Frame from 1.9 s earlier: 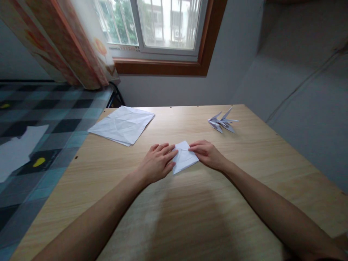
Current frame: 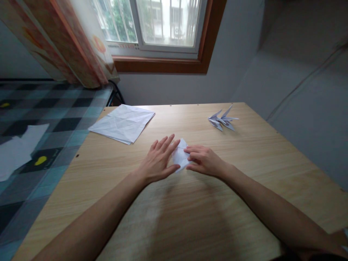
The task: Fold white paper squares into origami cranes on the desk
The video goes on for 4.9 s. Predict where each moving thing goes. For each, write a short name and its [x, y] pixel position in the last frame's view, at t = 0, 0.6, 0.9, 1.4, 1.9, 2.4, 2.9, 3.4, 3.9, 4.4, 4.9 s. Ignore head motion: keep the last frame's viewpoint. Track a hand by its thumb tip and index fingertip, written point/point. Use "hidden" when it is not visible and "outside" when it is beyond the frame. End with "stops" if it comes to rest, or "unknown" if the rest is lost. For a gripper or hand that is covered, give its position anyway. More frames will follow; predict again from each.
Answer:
partly folded white origami paper: [181, 154] [181, 155] [181, 155] [180, 154] [180, 152] [181, 150] [178, 148] stops
left hand: [177, 165]/[179, 141] [177, 167]/[177, 152] [179, 170]/[171, 161] [178, 167]/[171, 160] [177, 162]/[170, 159] [170, 157]/[169, 159] [173, 155]/[169, 160] [173, 160]/[174, 160] [175, 163]/[174, 152] [169, 155]/[171, 154] [174, 155]/[169, 157]
right hand: [186, 168]/[190, 164] [186, 176]/[186, 154] [185, 178]/[185, 150] [184, 174]/[184, 154] [184, 171]/[184, 159] [189, 155]/[191, 155] [181, 165]/[179, 160] [180, 164]/[179, 161] [184, 160]/[184, 159] [184, 166]/[188, 161] [184, 157]/[186, 159]

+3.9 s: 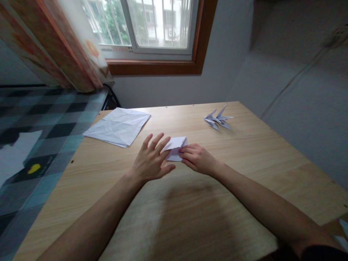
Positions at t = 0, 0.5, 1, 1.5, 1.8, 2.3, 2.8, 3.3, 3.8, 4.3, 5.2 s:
left hand: [172, 165]/[171, 154] [166, 156]/[168, 155] [171, 156]/[166, 159] [166, 152]/[167, 132] [163, 149]/[159, 127] [161, 142]/[160, 149] [168, 151]/[161, 158] [172, 156]/[171, 155] [171, 159]/[176, 152] [168, 163]/[179, 158] [174, 167]/[179, 163]
right hand: [181, 161]/[181, 160] [181, 167]/[185, 162] [181, 158]/[183, 160] [182, 158]/[175, 158] [182, 160]/[174, 159] [181, 168]/[174, 166] [178, 165]/[173, 159] [176, 171]/[172, 162] [182, 162]/[181, 163] [186, 156]/[188, 161] [178, 167]/[173, 145]

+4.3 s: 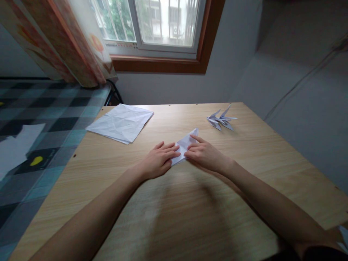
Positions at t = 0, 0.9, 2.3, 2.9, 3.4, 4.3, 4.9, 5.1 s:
partly folded white origami paper: [183, 148] [183, 151] [183, 148] [179, 156] [182, 156] stops
left hand: [169, 161]/[181, 157] [176, 166]/[181, 162] [175, 165]/[180, 159] [175, 161]/[179, 149] [183, 179]/[180, 157] [176, 160]/[176, 159] [176, 161]/[176, 160] [173, 154]/[168, 160]
right hand: [188, 155]/[189, 160] [179, 165]/[175, 143] [188, 149]/[183, 142] [185, 155]/[178, 146] [192, 146]/[187, 135] [189, 155]/[184, 155] [188, 155]/[185, 156] [186, 151]/[189, 154]

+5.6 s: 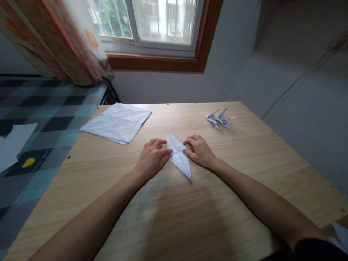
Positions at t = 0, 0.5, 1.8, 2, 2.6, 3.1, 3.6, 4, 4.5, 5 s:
left hand: [170, 154]/[172, 153] [168, 154]/[168, 147] [170, 158]/[175, 157] [172, 158]/[174, 157] [168, 150]/[166, 141] [163, 151]/[168, 153] [172, 161]/[178, 152] [175, 164]/[175, 161] [171, 160]/[172, 156] [169, 156]/[166, 150]
right hand: [184, 150]/[184, 146] [186, 152]/[185, 147] [185, 154]/[178, 154] [182, 156]/[179, 157] [183, 149]/[180, 138] [185, 152]/[180, 155] [178, 155]/[173, 146] [174, 165]/[172, 146] [184, 164]/[184, 141] [182, 159]/[181, 145]

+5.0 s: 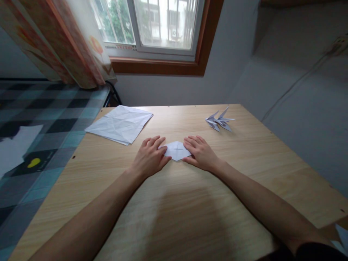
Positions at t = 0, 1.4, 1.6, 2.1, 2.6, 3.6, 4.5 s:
partly folded white origami paper: [177, 151] [177, 152] [178, 152] [178, 152] [180, 155] stops
left hand: [170, 156]/[167, 150] [172, 158]/[176, 158] [170, 160]/[176, 158] [173, 161]/[177, 156] [175, 163]/[178, 160] [175, 163]/[178, 160] [176, 166]/[178, 161]
right hand: [183, 159]/[181, 145] [181, 155]/[179, 156] [182, 157]/[179, 159] [185, 152]/[181, 155] [182, 151]/[178, 144] [181, 156]/[178, 158] [186, 156]/[181, 153]

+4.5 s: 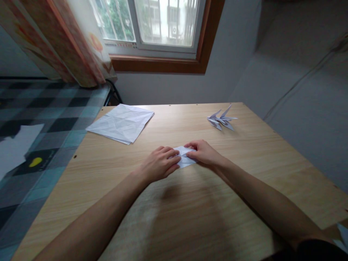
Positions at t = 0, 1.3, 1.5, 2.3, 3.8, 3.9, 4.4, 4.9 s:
left hand: [178, 165]/[180, 161] [176, 157]/[175, 156] [174, 156]/[175, 155] [176, 157]/[174, 157] [172, 158]/[177, 160] [171, 159]/[177, 160] [171, 160]/[178, 162] [172, 157]/[177, 153]
right hand: [188, 155]/[183, 152] [189, 154]/[185, 158] [188, 155]/[184, 158] [184, 154]/[184, 157] [181, 159]/[181, 161] [183, 159]/[181, 162] [188, 154]/[184, 157] [183, 151]/[178, 142]

